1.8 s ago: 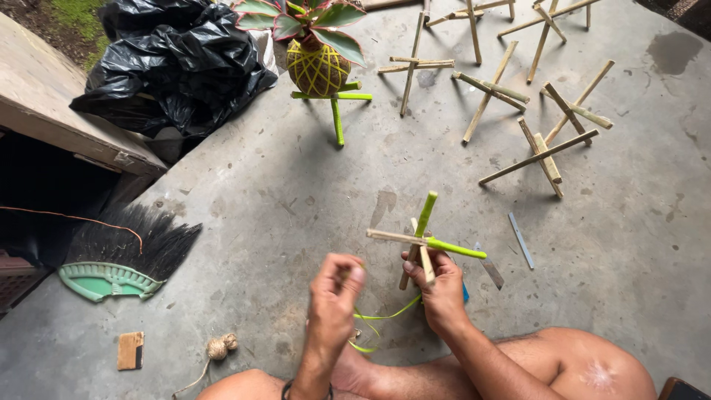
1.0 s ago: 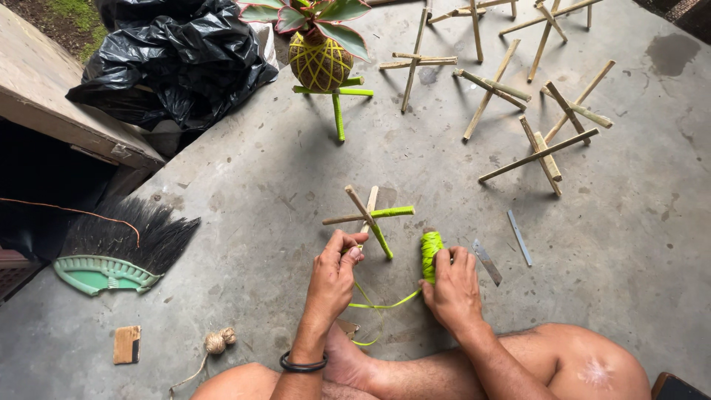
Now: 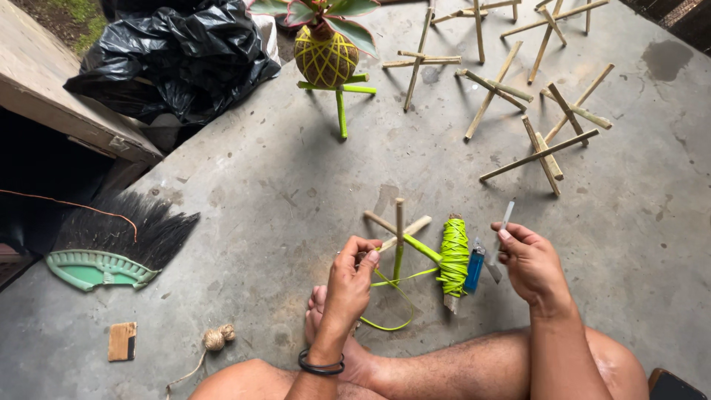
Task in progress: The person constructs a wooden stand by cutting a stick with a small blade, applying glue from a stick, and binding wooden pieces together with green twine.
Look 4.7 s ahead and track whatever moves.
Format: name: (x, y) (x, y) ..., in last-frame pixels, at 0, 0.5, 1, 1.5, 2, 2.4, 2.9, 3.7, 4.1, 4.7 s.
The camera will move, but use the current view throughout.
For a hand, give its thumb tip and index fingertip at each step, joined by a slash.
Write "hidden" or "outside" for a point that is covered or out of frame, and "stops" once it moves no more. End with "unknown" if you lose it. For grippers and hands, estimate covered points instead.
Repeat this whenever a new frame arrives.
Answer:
translucent glue stick: (502, 230) (477, 253) (450, 266) (444, 271) (457, 272) (469, 282) (492, 270) (433, 292) (401, 266) (386, 259)
blue lighter: (474, 269) (474, 269) (474, 269) (474, 269) (474, 269) (474, 269) (474, 269) (474, 269) (478, 271) (470, 297)
left hand: (377, 252)/(377, 250) (387, 277)/(389, 271) (412, 308)/(400, 283) (417, 309)/(399, 286) (421, 305)/(412, 304) (419, 306)/(409, 307) (417, 307)/(407, 301) (420, 312)/(418, 308) (382, 292)/(384, 290) (360, 279)/(361, 274)
right hand: (502, 232)/(494, 227) (488, 249)/(473, 245) (454, 269)/(446, 256) (449, 274)/(441, 265) (459, 284)/(454, 265) (466, 298)/(469, 277) (490, 285)/(491, 265) (481, 275)/(471, 264) (474, 275)/(482, 254) (469, 258)/(450, 260)

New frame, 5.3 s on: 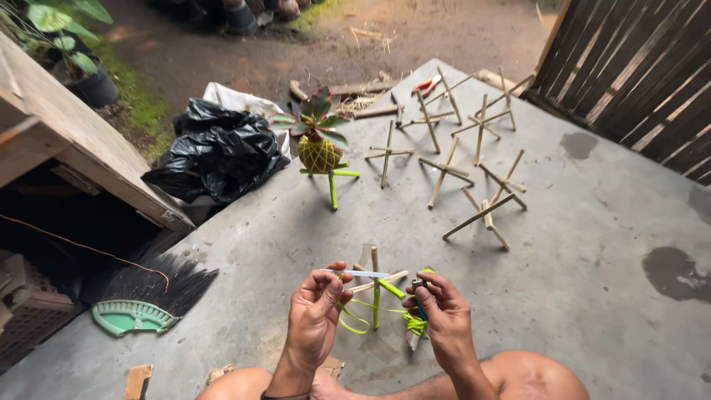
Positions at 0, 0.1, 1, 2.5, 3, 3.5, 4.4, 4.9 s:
translucent glue stick: (362, 273) (368, 269) (375, 291) (361, 299) (357, 300) (342, 306) (402, 309) (430, 307)
blue lighter: (420, 300) (421, 304) (424, 306) (415, 310) (415, 311) (481, 273) (484, 292) (484, 292)
left hand: (335, 281)/(337, 279) (338, 273)/(339, 272) (359, 300)/(358, 298) (359, 304)/(358, 302) (360, 303)/(360, 301) (357, 303)/(358, 303) (401, 335)/(398, 332) (411, 346)/(402, 338)
right hand: (421, 291)/(419, 275) (421, 292)/(417, 276) (430, 295)/(428, 273) (423, 297)/(419, 290) (422, 297)/(418, 290) (480, 275)/(479, 257) (415, 324)/(418, 317) (437, 310)/(427, 298)

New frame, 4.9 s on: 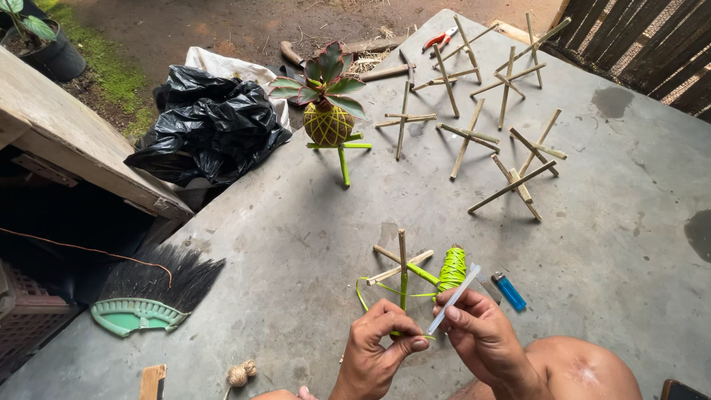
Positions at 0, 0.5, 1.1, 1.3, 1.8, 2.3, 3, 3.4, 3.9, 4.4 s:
wooden stick stand partly wrapped in green twine: (403, 264) (403, 264) (403, 264) (403, 264) (403, 264) (403, 264) (400, 267) (455, 216) (401, 276) (392, 287)
translucent glue stick: (453, 300) (449, 300) (452, 303) (453, 304) (458, 293) (507, 251) (502, 259) stops
left hand: (428, 343)/(419, 334) (427, 343)/(417, 336) (425, 340)/(417, 337) (423, 338)/(414, 335) (396, 314)/(384, 311) (366, 296)/(361, 297) (363, 293)/(361, 291) (336, 285)/(334, 285) (357, 284)/(353, 287) (348, 281)/(343, 283)
right hand: (454, 309)/(444, 297) (450, 312)/(439, 301) (454, 315)/(442, 302) (455, 316)/(443, 303) (460, 303)/(451, 292) (510, 264)/(517, 254) (399, 288)/(406, 292) (452, 240)/(450, 235) (429, 297)/(435, 291) (430, 299)/(428, 282)

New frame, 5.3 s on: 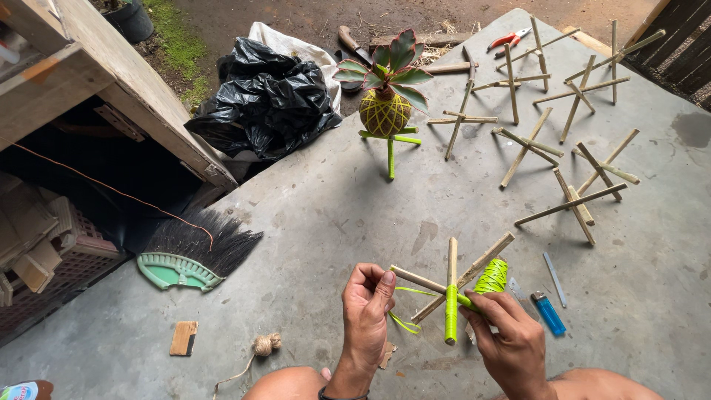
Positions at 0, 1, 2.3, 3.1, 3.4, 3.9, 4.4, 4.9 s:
wooden stick stand partly wrapped in green twine: (452, 291) (453, 296) (447, 306) (439, 300) (437, 296) (434, 296) (425, 297) (422, 298)
left hand: (390, 273)/(385, 277) (389, 277)/(396, 273) (384, 287)/(393, 280) (382, 283)/(393, 276) (379, 287)/(391, 273) (392, 285)/(393, 288) stops
right hand: (464, 309)/(469, 292) (473, 314)/(478, 298) (487, 333)/(484, 310) (475, 315)/(481, 310) (473, 317)/(479, 307) (470, 319)/(476, 303) (467, 322)/(473, 305) (469, 325)/(474, 307)

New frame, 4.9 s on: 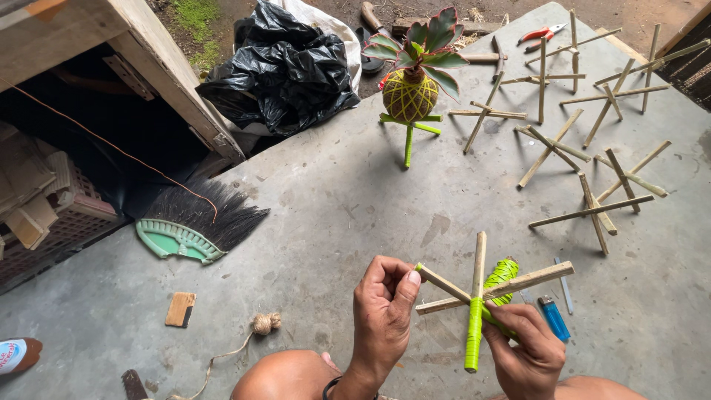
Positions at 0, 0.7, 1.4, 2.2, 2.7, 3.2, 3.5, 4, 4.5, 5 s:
wooden stick stand partly wrapped in green twine: (477, 298) (472, 300) (474, 296) (465, 296) (464, 313) (464, 321) (467, 322) (472, 322) (467, 324) (464, 310)
right hand: (482, 322)/(491, 304) (480, 322)/(488, 308) (476, 324)/(488, 305) (484, 321)/(484, 303) (473, 332)/(475, 321) (475, 332)/(475, 321) (475, 332)/(475, 320) (479, 340)/(470, 326) (476, 346)/(465, 348) (465, 333)/(475, 319)

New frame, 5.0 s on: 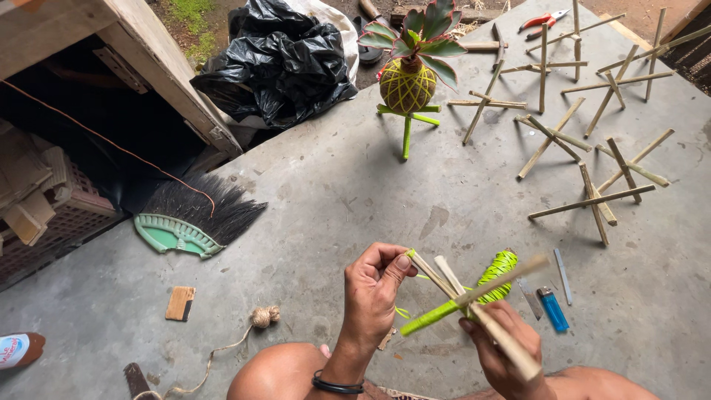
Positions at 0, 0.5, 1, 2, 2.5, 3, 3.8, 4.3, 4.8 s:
wooden stick stand partly wrapped in green twine: (462, 301) (465, 290) (457, 295) (516, 304) (551, 376) (574, 398) outside outside (536, 363)
left hand: (407, 256)/(412, 256) (407, 257)/(411, 258) (408, 259)/(412, 260) (447, 265)/(456, 256) (533, 316)/(540, 315) (564, 339)/(563, 341) (575, 345)/(576, 352) (553, 341)/(563, 343) (519, 280)/(528, 282)
right hand: (464, 324)/(474, 310) (480, 313)/(480, 303) (478, 320)/(471, 315) (529, 329)/(539, 314) outside/(558, 376) outside outside outside outside/(520, 376)

